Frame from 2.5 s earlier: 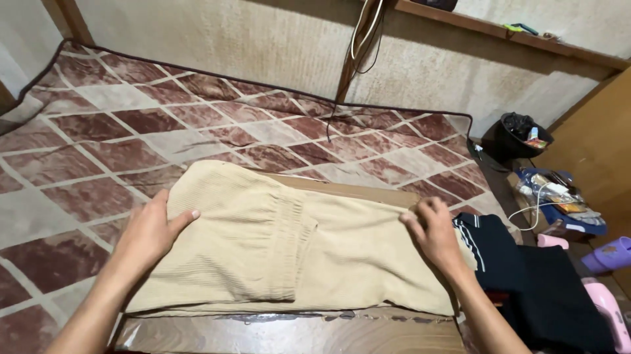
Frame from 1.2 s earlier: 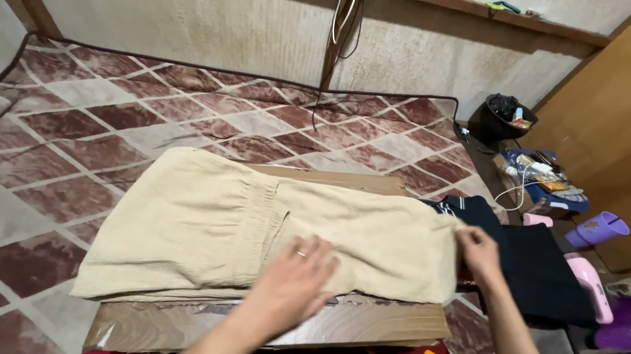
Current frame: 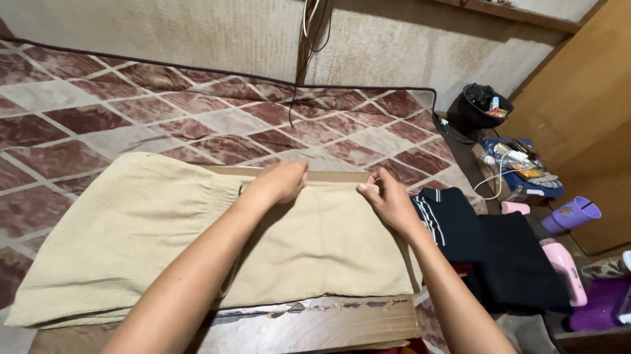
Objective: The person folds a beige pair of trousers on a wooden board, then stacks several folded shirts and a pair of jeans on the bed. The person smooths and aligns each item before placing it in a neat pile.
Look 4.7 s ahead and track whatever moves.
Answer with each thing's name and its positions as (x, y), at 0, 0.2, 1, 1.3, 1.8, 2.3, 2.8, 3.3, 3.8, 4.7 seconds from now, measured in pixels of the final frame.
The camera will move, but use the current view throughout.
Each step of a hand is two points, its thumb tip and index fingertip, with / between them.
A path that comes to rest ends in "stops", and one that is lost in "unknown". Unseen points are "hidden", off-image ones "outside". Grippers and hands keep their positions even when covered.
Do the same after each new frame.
beige trousers: (246, 246) (249, 244) (234, 237) (234, 237) (234, 237) (234, 237) (234, 237) (236, 245) (236, 239) (196, 239)
left hand: (304, 177)/(301, 173) (299, 185)/(302, 177) (363, 240)/(359, 207) (286, 218)/(277, 201) (158, 224)/(116, 194) (108, 227)/(75, 218) (226, 298)/(211, 224) (193, 289)/(198, 224) (122, 215)/(124, 203) (106, 222)/(104, 207)
right hand: (362, 188)/(372, 185) (384, 212)/(391, 207) (392, 216)/(398, 192) (339, 234)/(341, 201) (217, 259)/(221, 208) (245, 247)/(253, 201) (425, 257)/(426, 257) (436, 258)/(419, 249) (363, 223)/(361, 198) (240, 254)/(236, 200)

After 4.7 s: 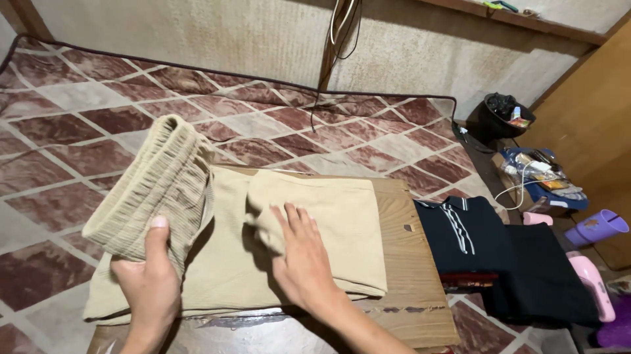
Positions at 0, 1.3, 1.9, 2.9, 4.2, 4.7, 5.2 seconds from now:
beige trousers: (242, 241) (253, 244) (260, 238) (282, 246) (234, 251) (231, 256) (231, 256)
left hand: (160, 222)/(156, 207) (159, 210)/(164, 190) (65, 199)/(102, 171) (410, 268)/(391, 223) (253, 222)/(244, 198) (322, 266)/(302, 216) (281, 257)/(241, 211)
right hand: (282, 257)/(279, 204) (355, 221)/(378, 213) (435, 226)/(435, 215) (465, 231)/(462, 215) (303, 253)/(319, 207) (309, 230)/(305, 197) (330, 223)/(342, 193)

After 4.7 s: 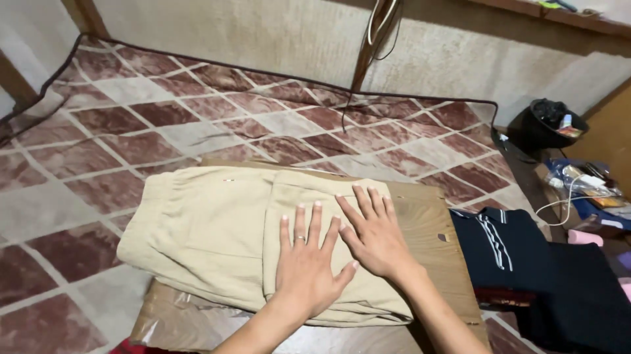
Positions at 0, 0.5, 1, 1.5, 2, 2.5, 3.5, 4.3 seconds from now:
beige trousers: (268, 244) (268, 244) (263, 242) (350, 237) (291, 221) (315, 250) (308, 238) (308, 238)
left hand: (351, 263)/(334, 211) (310, 250)/(275, 201) (399, 332)/(365, 250) (433, 303)/(451, 251) (268, 243)/(280, 236) (260, 218)/(271, 216) (273, 204)/(247, 165) (293, 224)/(270, 183)
right hand: (339, 226)/(337, 193) (361, 220)/(374, 192) (362, 220)/(394, 196) (440, 197)/(461, 170) (341, 163)/(349, 144) (373, 224)/(368, 238) (357, 192)/(371, 167) (340, 208)/(351, 175)

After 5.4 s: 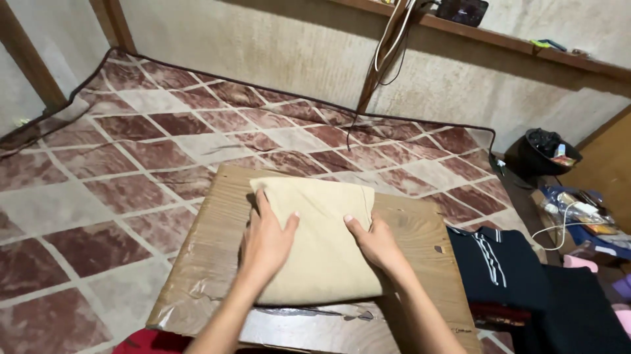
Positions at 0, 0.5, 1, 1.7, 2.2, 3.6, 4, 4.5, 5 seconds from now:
beige trousers: (317, 242) (263, 208) (256, 204) stops
left hand: (295, 214)/(256, 184) (225, 170)/(208, 149) (271, 188)/(268, 159) (233, 183)/(206, 165) (272, 201)/(261, 170) (465, 261)/(421, 225) (460, 258)/(419, 241) (463, 254)/(418, 232) (459, 250)/(433, 234)
right hand: (349, 217)/(362, 212) (305, 190)/(312, 183) (271, 182)/(281, 159) (286, 191)/(311, 169) (298, 209)/(315, 186) (517, 270)/(522, 281) (523, 271)/(524, 288) (524, 268)/(547, 283) (524, 270)/(547, 280)

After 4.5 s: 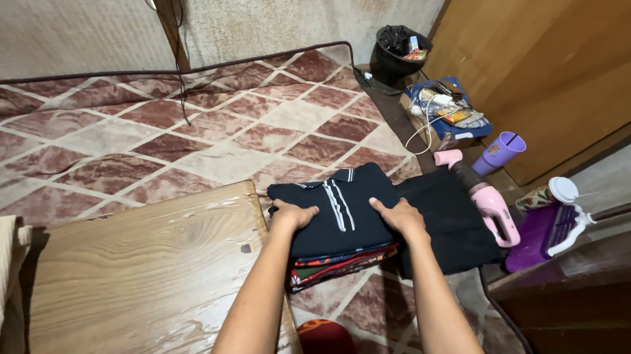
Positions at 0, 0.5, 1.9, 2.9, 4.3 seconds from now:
navy polo shirt with white trim: (337, 214) (335, 217) (332, 207) (343, 188) (358, 214)
left hand: (317, 210)/(270, 203) (306, 211)/(277, 204) (322, 212)/(271, 191) (331, 209)/(333, 184) (327, 203)/(279, 183)
right hand: (370, 201)/(400, 202) (372, 203)/(397, 201) (376, 197)/(377, 204) (415, 174)/(382, 198) (389, 187)/(382, 171)

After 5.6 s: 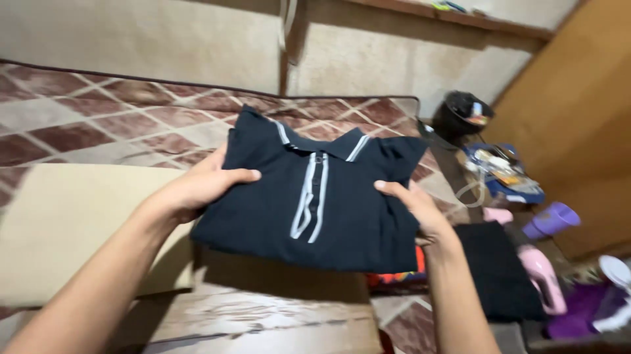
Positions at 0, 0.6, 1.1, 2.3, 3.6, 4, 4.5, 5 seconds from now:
navy polo shirt with white trim: (311, 197) (135, 209) (137, 214) (123, 214) hidden hidden hidden hidden
orange patterned jersey: (404, 267) (404, 267) (404, 267) (404, 267) (397, 243) (390, 241) (398, 239) (399, 245)
left hand: (255, 177)/(260, 142) (61, 199)/(62, 173) (59, 211)/(38, 182) (105, 203)/(77, 171) (391, 220)/(341, 228) (379, 218)/(339, 229) (382, 216)/(352, 224) (378, 218)/(369, 226)
right hand: (380, 184)/(374, 173) (205, 181)/(210, 167) (212, 193)/(226, 176) (177, 201)/(202, 170) (432, 235)/(437, 243) (426, 232)/(440, 245) (431, 232)/(435, 249) (438, 238)/(437, 256)

